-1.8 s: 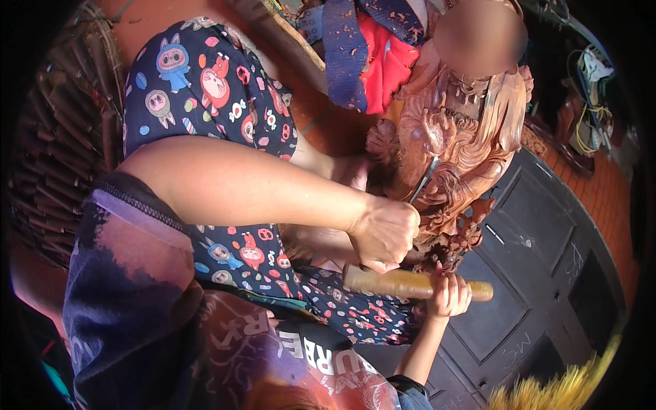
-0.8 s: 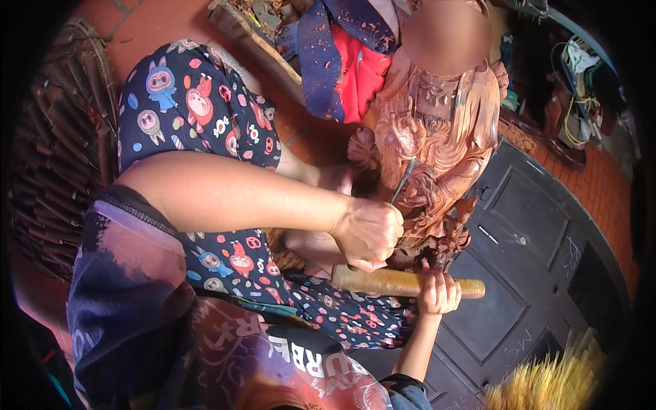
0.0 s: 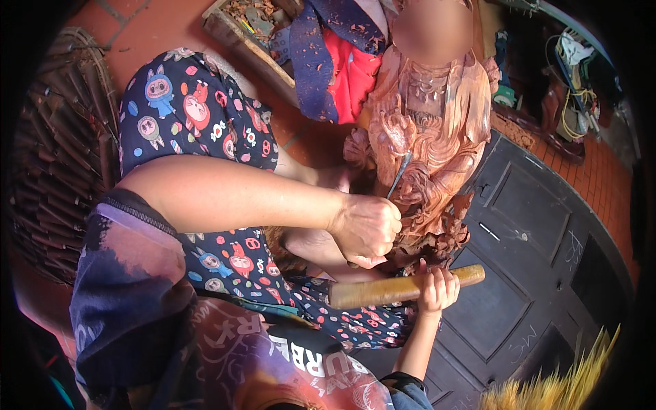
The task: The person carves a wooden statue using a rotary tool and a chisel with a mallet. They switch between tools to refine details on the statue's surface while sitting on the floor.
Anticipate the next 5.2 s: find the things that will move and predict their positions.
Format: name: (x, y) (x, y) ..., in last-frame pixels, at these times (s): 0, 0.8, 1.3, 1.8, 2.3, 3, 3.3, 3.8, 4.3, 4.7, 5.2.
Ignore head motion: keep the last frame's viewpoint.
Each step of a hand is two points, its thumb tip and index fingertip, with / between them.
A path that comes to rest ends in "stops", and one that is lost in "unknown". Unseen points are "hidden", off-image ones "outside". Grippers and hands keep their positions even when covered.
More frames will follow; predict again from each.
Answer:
wooden mallet: (406, 288) (401, 291) (403, 286) (407, 289) (409, 290) (409, 285) (410, 290) (401, 286) (404, 281) (425, 305) (448, 301)
wood-handled carving chisel: (385, 201) (385, 204) (386, 201) (387, 198) (387, 197) (388, 194) (390, 189) (382, 199) (384, 193) (381, 210) (240, 189)
left hand: (378, 259)/(371, 243) (379, 265)/(371, 249) (380, 263)/(374, 247) (382, 264)/(375, 249) (383, 261)/(375, 245) (382, 258)/(374, 242) (386, 255)/(378, 240) (374, 259)/(367, 244) (378, 256)/(371, 241) (372, 266)/(366, 254) (258, 200)/(240, 160)
right hand: (425, 261)/(430, 271) (420, 267)/(427, 276) (424, 267)/(429, 273) (425, 267)/(433, 274) (427, 264)/(432, 274) (429, 259)/(435, 271) (428, 261)/(436, 270) (418, 266)/(427, 276) (426, 262)/(431, 271) (443, 274)/(450, 293) (461, 274)/(476, 285)

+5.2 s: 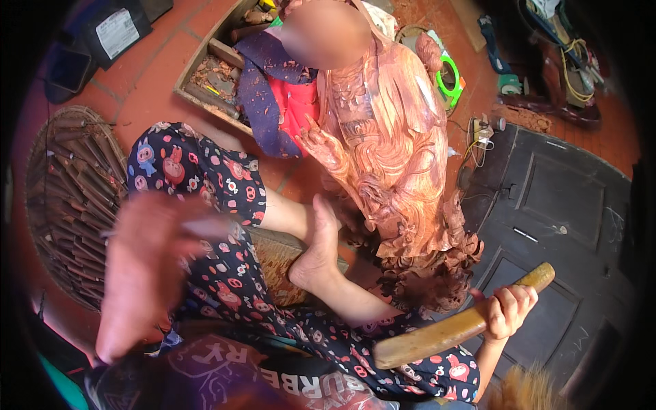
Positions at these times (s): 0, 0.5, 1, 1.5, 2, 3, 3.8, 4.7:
wooden mallet: (464, 323) (420, 307) (406, 277) (398, 282) (434, 314) (453, 327) (430, 333) (418, 328)
wood-handled carving gouge: hidden hidden hidden hidden (98, 236) (371, 230) (362, 228) (248, 218)
left hand: (202, 235)/(191, 206) (76, 264)/(71, 268) (86, 264)/(81, 277) (102, 244)/(90, 250) (113, 252)/(112, 231) (396, 318)/(373, 291) (382, 315)/(361, 286) (273, 234)/(241, 201)
right hand: (479, 290)/(495, 300) (433, 279)/(444, 277) (417, 260)/(423, 248) (435, 270)/(429, 255) (458, 271)/(464, 279) (465, 273)/(481, 276) (445, 289)/(455, 298) (441, 280)/(446, 282)

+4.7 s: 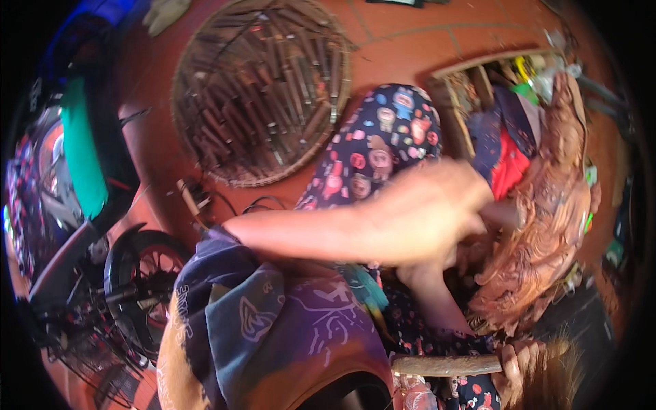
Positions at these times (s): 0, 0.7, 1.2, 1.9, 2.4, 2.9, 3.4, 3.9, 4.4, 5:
wooden mallet: (466, 364) (481, 333) (479, 330) (476, 329) (478, 329) (475, 327) (473, 327) (474, 325) (475, 325) (473, 319)
thick wood-handled chisel: (306, 133) (306, 133) (307, 116) (324, 85) stops
left hand: (488, 230)/(476, 197) (245, 82)/(230, 85) (305, 117)/(298, 104) (321, 105)/(307, 104) (218, 150)/(219, 154) (259, 149)/(260, 148) (225, 108)/(224, 107) (282, 142)/(278, 147) (247, 148)/(246, 156) (212, 158)/(210, 161)
right hand: (503, 340)/(510, 341) (497, 336)/(508, 321) (495, 335)/(508, 321) (488, 336)/(504, 323) (486, 340)/(499, 323) (483, 336)/(495, 320) stops

